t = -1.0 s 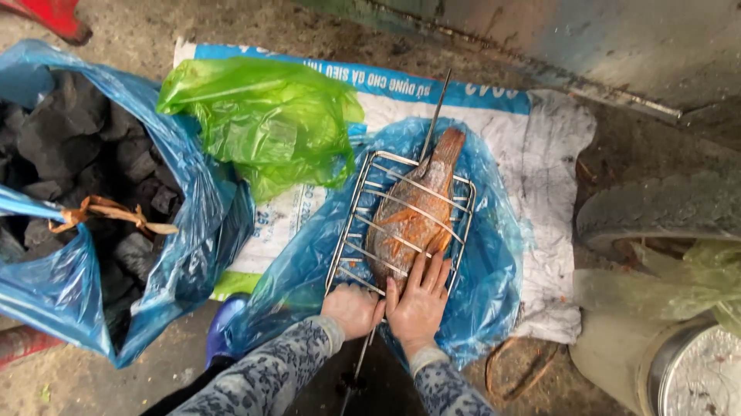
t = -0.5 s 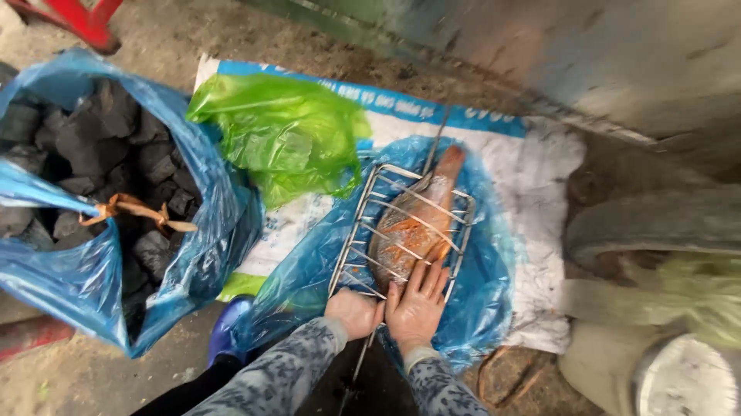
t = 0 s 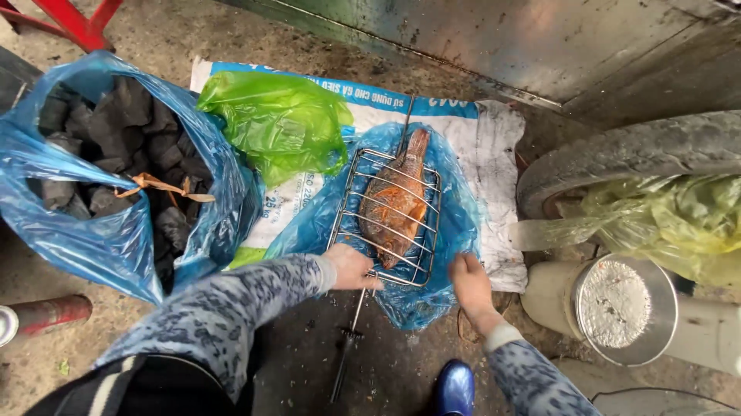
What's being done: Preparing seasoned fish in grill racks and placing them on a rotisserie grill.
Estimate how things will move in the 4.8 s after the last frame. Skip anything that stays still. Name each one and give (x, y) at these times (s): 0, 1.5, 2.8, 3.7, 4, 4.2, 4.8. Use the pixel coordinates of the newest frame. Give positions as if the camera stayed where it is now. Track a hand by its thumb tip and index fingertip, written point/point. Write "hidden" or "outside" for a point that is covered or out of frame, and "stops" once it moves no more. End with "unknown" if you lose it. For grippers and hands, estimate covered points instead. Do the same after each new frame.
seasoned whole fish: (394, 206) (393, 212) (388, 216) (390, 214) (412, 209) stops
left hand: (387, 279)/(360, 274) (403, 271)/(393, 263) (378, 304)/(351, 275) (376, 307)/(358, 261) (373, 298)/(353, 268) (366, 304)/(343, 280) (348, 295)/(322, 278)
right hand: (448, 258)/(452, 254) (391, 257)/(402, 239) (399, 260)/(419, 241) (380, 265)/(410, 236) (369, 275)/(394, 239) (367, 269)/(388, 239) (377, 275)/(404, 242)

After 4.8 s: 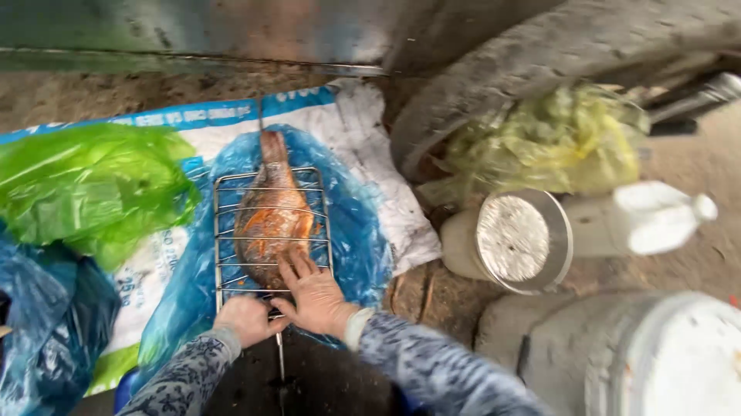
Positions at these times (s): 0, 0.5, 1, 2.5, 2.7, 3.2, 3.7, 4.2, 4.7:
metal wire grill rack with spit rod: (273, 240) (280, 223) (253, 312) stops
bundle of thin tie wire: hidden (506, 238) (397, 235) (306, 142) (310, 131) (399, 169) (343, 288) (328, 326) hidden
left hand: (290, 320)/(259, 318) (307, 295)/(276, 288) (383, 264)/(376, 218) (303, 177)/(298, 181) (323, 194)/(310, 196) (270, 260)/(264, 259) (152, 387)/(146, 374) (161, 388)/(171, 366) outside
right hand: (286, 293)/(295, 247) (499, 236)/(507, 237) (422, 296)/(420, 285) (348, 159)/(336, 164) (361, 133)/(347, 149) (501, 92)/(494, 101) (501, 227)/(490, 226) (474, 287)/(462, 273) (616, 260)/(603, 245)

